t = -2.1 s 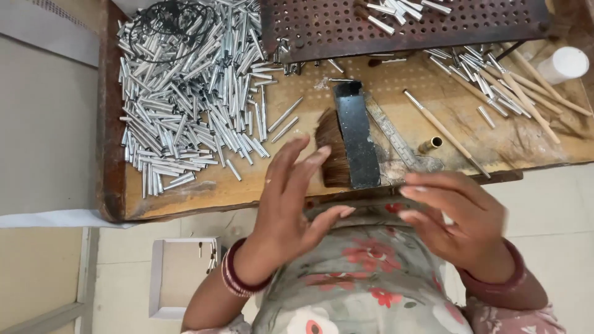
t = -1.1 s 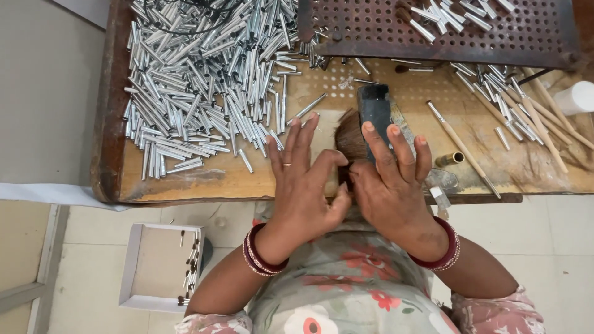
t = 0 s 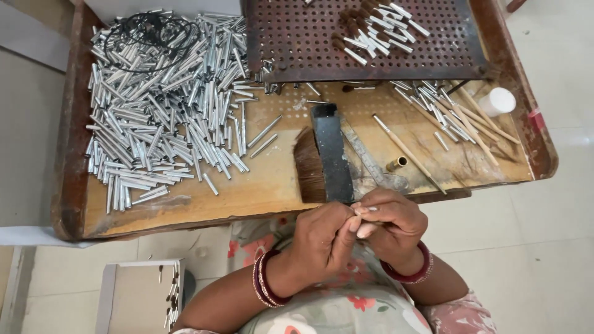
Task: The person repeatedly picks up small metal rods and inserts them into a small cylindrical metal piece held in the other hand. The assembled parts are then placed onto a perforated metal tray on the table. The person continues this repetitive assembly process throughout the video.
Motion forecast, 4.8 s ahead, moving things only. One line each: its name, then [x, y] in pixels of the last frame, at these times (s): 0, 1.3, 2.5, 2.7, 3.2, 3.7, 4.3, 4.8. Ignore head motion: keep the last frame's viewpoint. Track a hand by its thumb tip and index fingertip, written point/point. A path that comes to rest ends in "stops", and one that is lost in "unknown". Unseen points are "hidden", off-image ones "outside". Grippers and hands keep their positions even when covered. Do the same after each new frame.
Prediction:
brass cylinder mould: [396, 164] [396, 164] [395, 154] [390, 154] stops
silver metal ferrule: [264, 146] [264, 146] [264, 146] [264, 146] [264, 146] [264, 146] [263, 138] [362, 203]
tuft of brown bristles: [357, 212] [399, 159] [394, 156] [397, 163] [405, 184] [385, 200] [408, 184] [378, 201]
left hand: [359, 219]/[354, 224] [358, 173]/[346, 137] [263, 175]/[262, 170] [290, 181]/[287, 176] [382, 186]/[381, 164] [377, 196]/[373, 202] [254, 136]/[252, 125] [341, 205]/[352, 194]
right hand: [354, 223]/[361, 209] [393, 187]/[425, 141] [379, 167]/[397, 155] [389, 162]/[398, 155] [425, 183]/[420, 181] [387, 209]/[392, 191] [422, 182]/[421, 178] [391, 197]/[384, 194]

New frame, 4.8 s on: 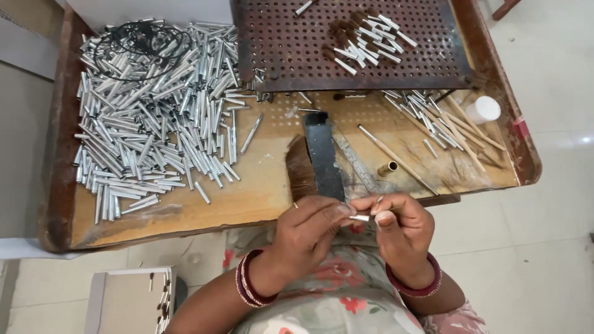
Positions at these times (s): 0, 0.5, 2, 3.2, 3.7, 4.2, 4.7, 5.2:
metal-tipped wooden stick: [397, 160] [397, 160] [397, 160] [364, 217] [381, 187] [396, 158] stops
silver metal ferrule: [357, 217] [354, 222] [349, 227] [295, 184] [308, 190] [359, 229] [349, 234] [349, 221]
tuft of brown bristles: [373, 215] [365, 223] hidden [283, 177] [293, 186] [309, 194] [325, 202] [341, 210]
left hand: [337, 220]/[347, 208] [341, 221]/[348, 212] [344, 229]/[345, 219] [293, 188]/[294, 181] [308, 194]/[310, 191] [348, 231]/[350, 220] [325, 214]/[330, 218] [347, 224]/[347, 217]
right hand: [386, 212]/[379, 209] [375, 222]/[375, 217] [359, 258]/[361, 209] [370, 215]/[377, 210] [387, 187]/[394, 183] [358, 235]/[365, 221] [352, 242]/[358, 231] [357, 233]/[359, 225]

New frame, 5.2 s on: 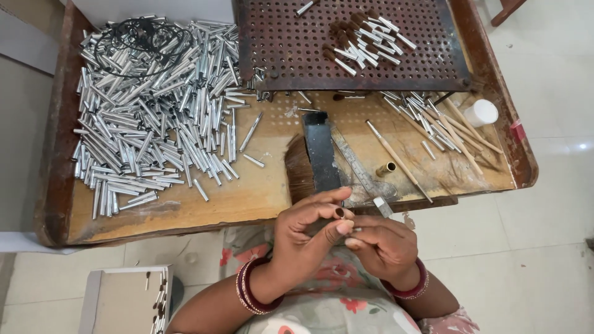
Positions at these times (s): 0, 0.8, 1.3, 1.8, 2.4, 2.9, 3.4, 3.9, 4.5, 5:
silver metal ferrule: [348, 224] [362, 226] [362, 226] [355, 229] [362, 228] [355, 230] [416, 201] [357, 220] [363, 225] [355, 228]
tuft of brown bristles: [340, 212] [348, 214] [349, 215] [341, 220] [350, 219] [342, 222] [411, 189] [347, 209] [354, 215] hidden
left hand: [346, 226]/[346, 220] [343, 224]/[348, 221] [342, 224]/[348, 221] [336, 225]/[338, 221] [334, 225]/[336, 206] [327, 217]/[329, 219] [292, 207]/[291, 204] [319, 214]/[323, 194] [314, 202]/[307, 198] [341, 221]/[346, 213]
right hand: [355, 236]/[357, 228] [361, 230]/[364, 221] [360, 229]/[362, 224] [356, 231]/[358, 224] [368, 233]/[363, 227] [358, 235]/[355, 229] [417, 208]/[409, 204] [361, 225]/[360, 215] [360, 231]/[365, 220] [353, 228]/[359, 221]

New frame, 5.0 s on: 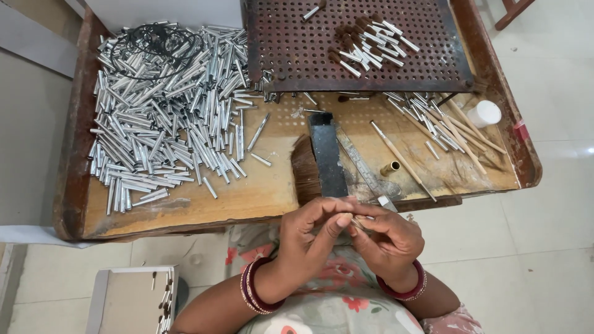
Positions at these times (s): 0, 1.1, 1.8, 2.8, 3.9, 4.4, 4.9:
steel ruler: [362, 168] [362, 168] [372, 175] [368, 167] stops
silver metal ferrule: [357, 225] [357, 225] [408, 223] hidden hidden hidden hidden
tuft of brown bristles: hidden [351, 216] [397, 213] hidden hidden hidden hidden
tuft of brown bristles: hidden hidden hidden hidden hidden [311, 203] [345, 213]
left hand: [344, 216]/[349, 210] [359, 233]/[358, 231] [375, 241]/[362, 228] [325, 188]/[321, 161] [282, 206]/[263, 180] [310, 212]/[305, 199] [338, 215]/[334, 214]
right hand: [356, 225]/[362, 218] [353, 252]/[367, 242] [411, 228]/[410, 219] [371, 152]/[380, 145] [314, 206]/[317, 200] [319, 196]/[325, 196] [354, 220]/[364, 215]

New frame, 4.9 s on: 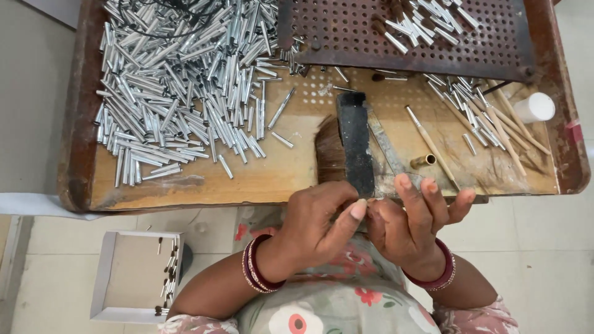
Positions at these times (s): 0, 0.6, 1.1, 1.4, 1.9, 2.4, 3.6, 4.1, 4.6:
brass cylinder mould: [423, 161] [423, 161] [427, 163] [430, 165] [435, 167] [431, 168] stops
tuft of brown bristles: [366, 203] [447, 181] [435, 173] [435, 170] [436, 164] [431, 166] hidden [423, 204] [403, 209]
left hand: [359, 205]/[353, 202] [377, 202]/[367, 185] [422, 177]/[450, 133] [414, 170]/[450, 124] [357, 175]/[349, 178] [298, 159]/[293, 154] [323, 175]/[314, 162] [413, 204]/[409, 205] [403, 207]/[401, 215]
right hand: [374, 212]/[385, 206] [457, 186]/[454, 184] [444, 169]/[443, 169] [426, 183]/[445, 150] [415, 168]/[433, 161] [413, 170]/[428, 164] [426, 164]/[433, 166] [441, 211]/[433, 203] [399, 209]/[410, 204]

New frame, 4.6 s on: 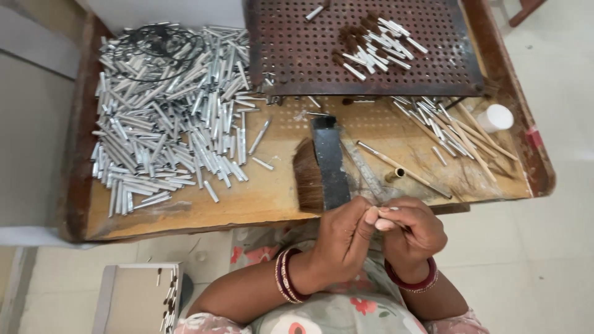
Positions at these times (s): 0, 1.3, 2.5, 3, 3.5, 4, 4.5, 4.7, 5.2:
metal-tipped wooden stick: [404, 170] [404, 170] [404, 170] [404, 170] [404, 170] [380, 214] [367, 210] [415, 178] [411, 150]
silver metal ferrule: hidden [375, 231] [359, 221] [355, 218] [348, 217] [303, 180] [315, 184] [322, 191] [370, 230]
tuft of brown bristles: [377, 214] [389, 214] hidden hidden hidden hidden [298, 176] [305, 185] hidden
left hand: [374, 212]/[374, 220] [367, 227]/[373, 219] [348, 221]/[351, 214] [348, 221]/[347, 213] [348, 226]/[348, 214] [301, 184]/[303, 178] [313, 188]/[314, 185] [324, 195]/[323, 192] [363, 232]/[359, 219]
right hand: [375, 215]/[384, 210] [399, 212]/[397, 208] [360, 242]/[374, 211] [385, 271]/[386, 203] [365, 231]/[367, 216] [396, 208]/[405, 204] [383, 215]/[389, 211] [418, 192]/[421, 187] [372, 237]/[377, 224]

